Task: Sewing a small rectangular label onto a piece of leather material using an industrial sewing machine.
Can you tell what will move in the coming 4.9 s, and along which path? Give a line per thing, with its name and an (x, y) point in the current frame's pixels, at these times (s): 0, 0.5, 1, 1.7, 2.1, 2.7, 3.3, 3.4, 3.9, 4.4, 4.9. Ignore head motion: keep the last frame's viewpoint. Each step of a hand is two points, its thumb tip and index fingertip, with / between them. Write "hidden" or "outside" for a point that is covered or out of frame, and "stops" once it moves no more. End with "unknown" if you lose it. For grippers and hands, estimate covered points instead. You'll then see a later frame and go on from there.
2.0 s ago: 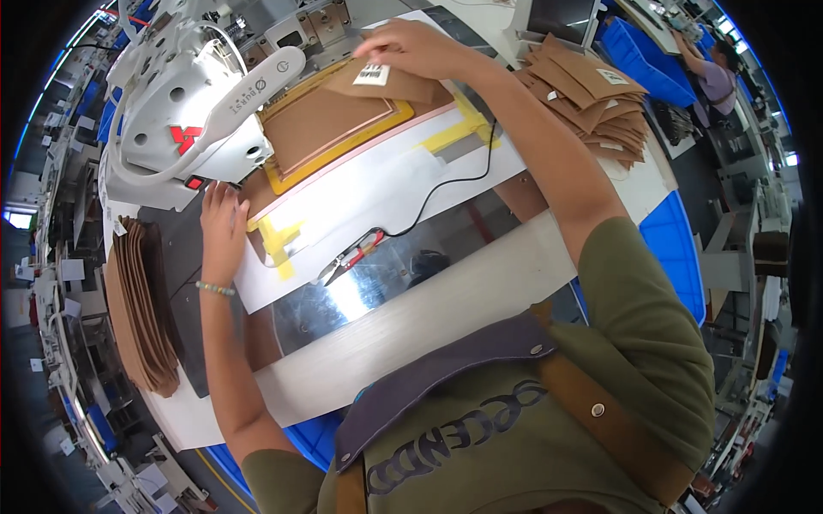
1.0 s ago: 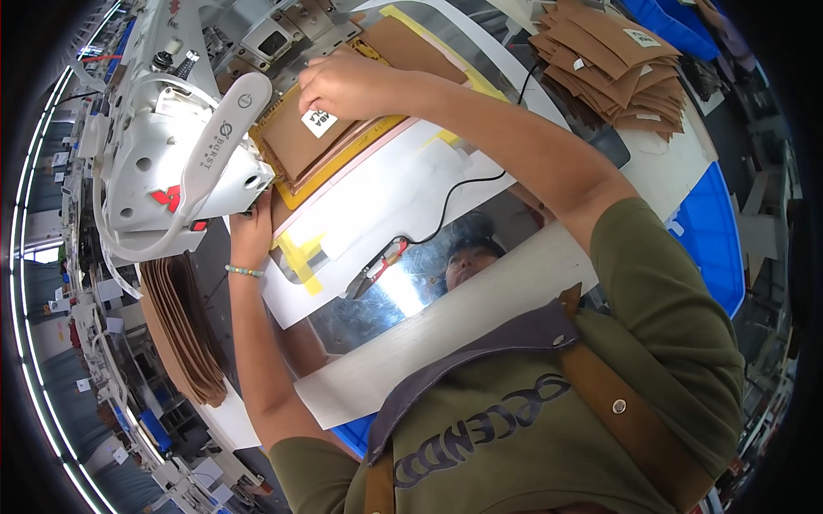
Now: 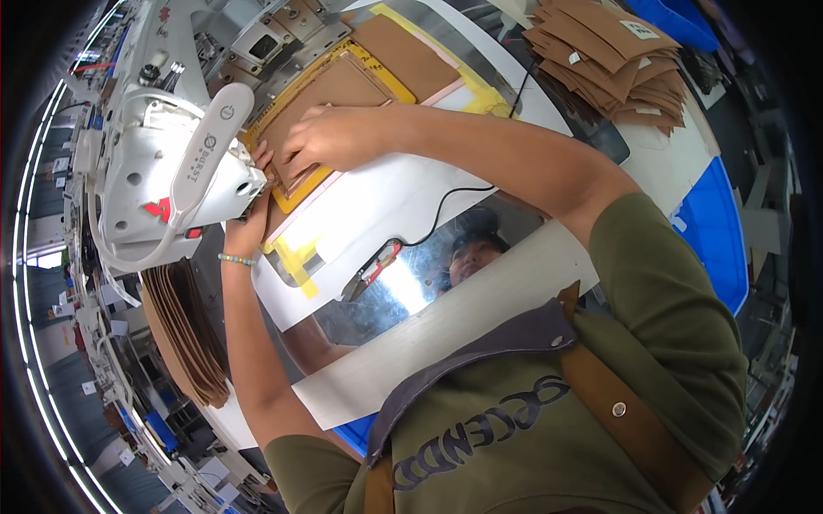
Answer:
small brown leather piece with white label: (324, 103) (329, 106) (328, 108) (329, 105) (324, 96) (327, 100) (350, 175) stops
left hand: (272, 178)/(272, 153) (275, 171)/(270, 153) (252, 182)/(253, 171) (269, 163)/(266, 149) (269, 185)/(261, 159) (266, 175)/(264, 155) (261, 223)/(263, 209) (261, 238)/(261, 223) (401, 317)/(385, 271) (388, 283)/(372, 226) (405, 291)/(398, 244)
right hand: (315, 168)/(295, 178) (317, 167)/(293, 187) (312, 167)/(292, 182) (315, 165)/(294, 180) (310, 159)/(295, 173) (315, 165)/(302, 183) (321, 164)/(299, 173) (325, 170)/(304, 177) (689, 159)/(563, 120) unknown

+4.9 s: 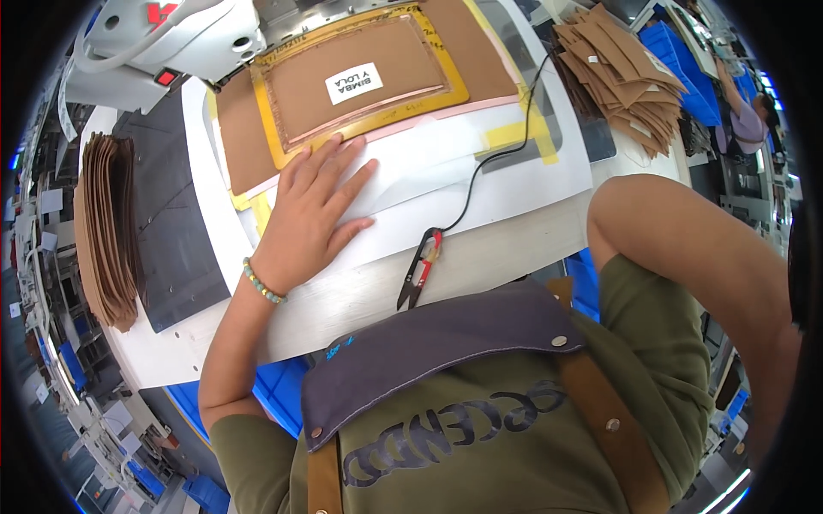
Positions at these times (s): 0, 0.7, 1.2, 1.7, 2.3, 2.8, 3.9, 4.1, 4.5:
small brown leather piece with white label: (352, 81) (352, 81) (352, 81) (352, 81) (352, 81) (352, 81) (366, 74) (366, 74) (374, 76)
thin white backing sheet: (399, 167) (368, 188) (371, 180) (370, 179) (385, 175) stops
left hand: (363, 220)/(373, 163) (324, 232)/(323, 186) (332, 227)/(327, 193) (319, 205)/(317, 166) (328, 223)/(325, 174) (325, 225)/(336, 182) (359, 97)/(363, 64) (359, 97)/(361, 63) (378, 89)/(379, 60)

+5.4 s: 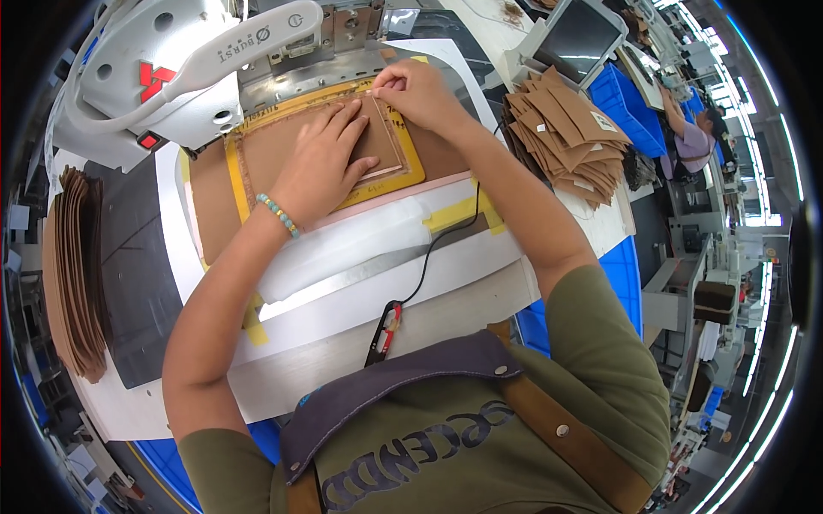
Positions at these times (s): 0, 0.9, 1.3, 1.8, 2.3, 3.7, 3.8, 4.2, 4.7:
small brown leather piece with white label: (360, 144) (364, 142) (320, 155) (314, 157) (302, 161) (233, 187) (234, 187) (204, 193) (192, 189)
left hand: (370, 158)/(363, 117) (362, 159)/(355, 121) (294, 181)/(292, 148) (293, 178)/(287, 147) (298, 177)/(295, 150) (225, 214)/(232, 185) (224, 230)/(230, 197) (251, 252)/(258, 207) (248, 247)/(258, 203)
right hand: (374, 92)/(375, 92) (387, 115)/(377, 103) (384, 113)/(371, 100) (383, 117)/(370, 105) (352, 124)/(340, 112) (342, 155)/(323, 142) (337, 165)/(312, 153) (286, 185)/(255, 175) (286, 212)/(268, 203)

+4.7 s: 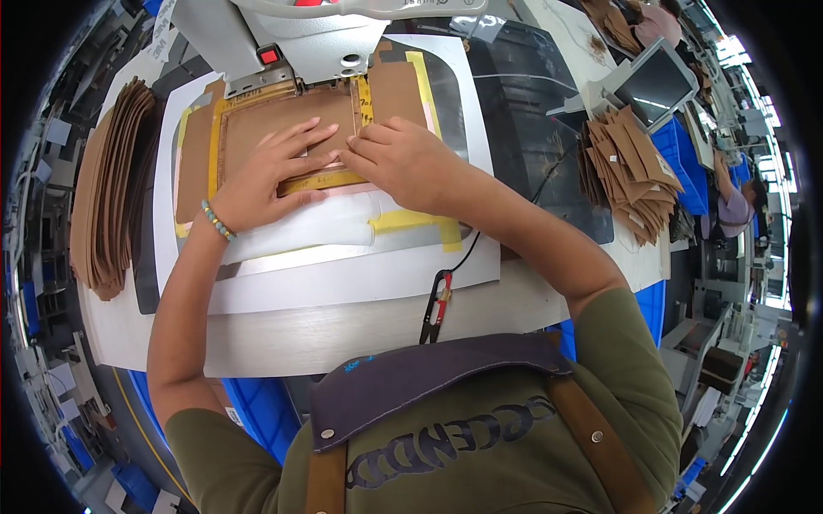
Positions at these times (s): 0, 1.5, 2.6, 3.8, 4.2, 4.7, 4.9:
small brown leather piece with white label: (276, 123) (298, 90) (351, 72) (162, 176) (164, 376) (229, 404) (228, 404)
large brown leather panel: (395, 96) (395, 96) (364, 62) (181, 153) (156, 345) (212, 392) (208, 384)
left hand: (317, 198)/(338, 157) (270, 121)/(280, 103) (251, 113)/(248, 103) (93, 246)/(92, 242) (178, 444)/(152, 429) (245, 441)/(233, 440) (231, 409)/(210, 408)
right hand: (366, 172)/(350, 159) (391, 124)/(372, 111) (393, 151)/(381, 138) (413, 129)/(417, 124) (421, 111)/(421, 108) (422, 108)/(424, 105) (417, 117)/(421, 111)

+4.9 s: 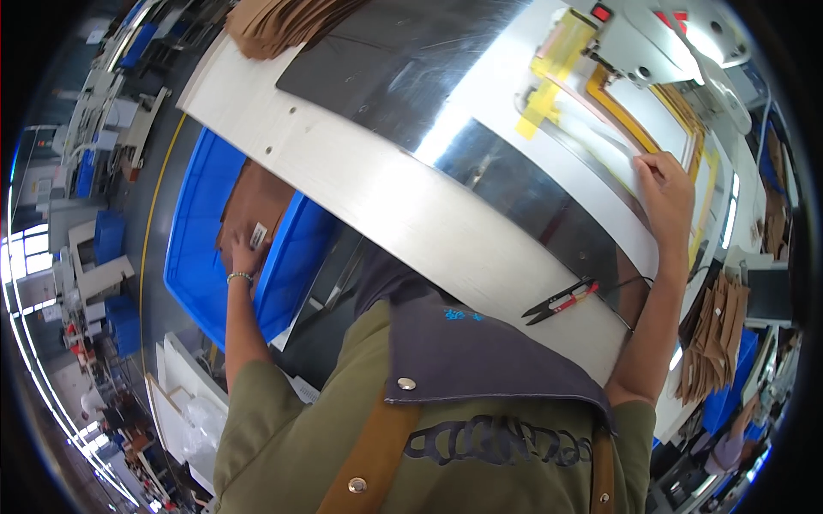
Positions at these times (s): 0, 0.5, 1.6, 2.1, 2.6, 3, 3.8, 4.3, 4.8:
thin white backing sheet: (597, 137) (608, 149) (627, 169) (616, 164) (610, 153) (622, 149) (661, 123) (621, 98) (620, 100)
left hand: (258, 240)/(239, 225) (271, 49)/(281, 46) (580, 135)/(579, 130) (571, 129)/(578, 121) (585, 129)/(593, 114) (594, 120)/(593, 119) (557, 111)/(567, 88) (561, 131)/(569, 86) (564, 138)/(573, 87)
right hand: (638, 161)/(640, 159) (637, 158)/(642, 158) (652, 203)/(661, 182) (644, 201)/(652, 182) (631, 168)/(630, 163) (651, 175)/(649, 172) (674, 123)/(665, 120) (632, 109)/(628, 105) (632, 124)/(627, 122)

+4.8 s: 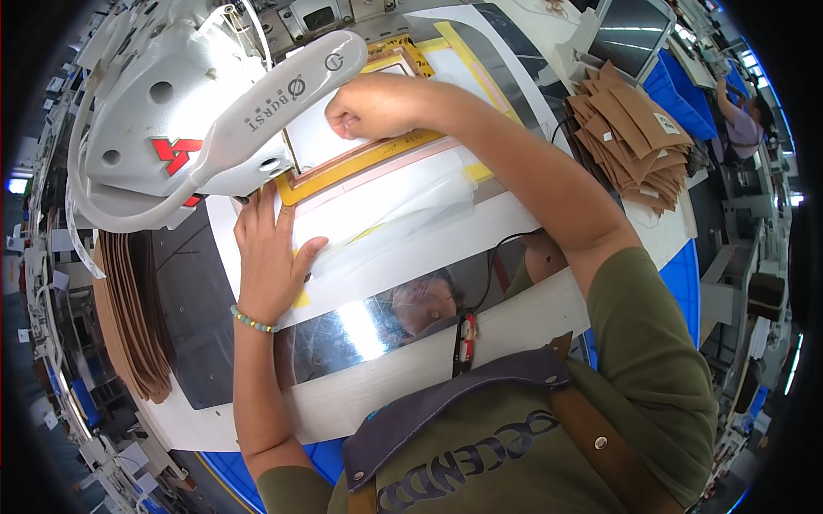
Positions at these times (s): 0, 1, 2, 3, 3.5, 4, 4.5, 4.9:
thin white backing sheet: (324, 134) (350, 116) (354, 115) (358, 114) (358, 101) (355, 122) stops
large brown leather panel: hidden hidden hidden hidden hidden hidden (103, 273) (87, 279)
left hand: (329, 240)/(290, 187) (318, 230)/(289, 186) (317, 228)/(283, 185) (309, 223)/(284, 187) (318, 222)/(290, 187) (129, 263)/(117, 254) (110, 299)/(109, 290) (101, 304)/(99, 302)
right hand: (354, 135)/(351, 137) (386, 106)/(389, 107) (429, 108)/(415, 107) (429, 94)/(431, 98) (311, 150)/(305, 156) (423, 99)/(399, 97) (429, 103)/(410, 109) (426, 105)/(409, 111)

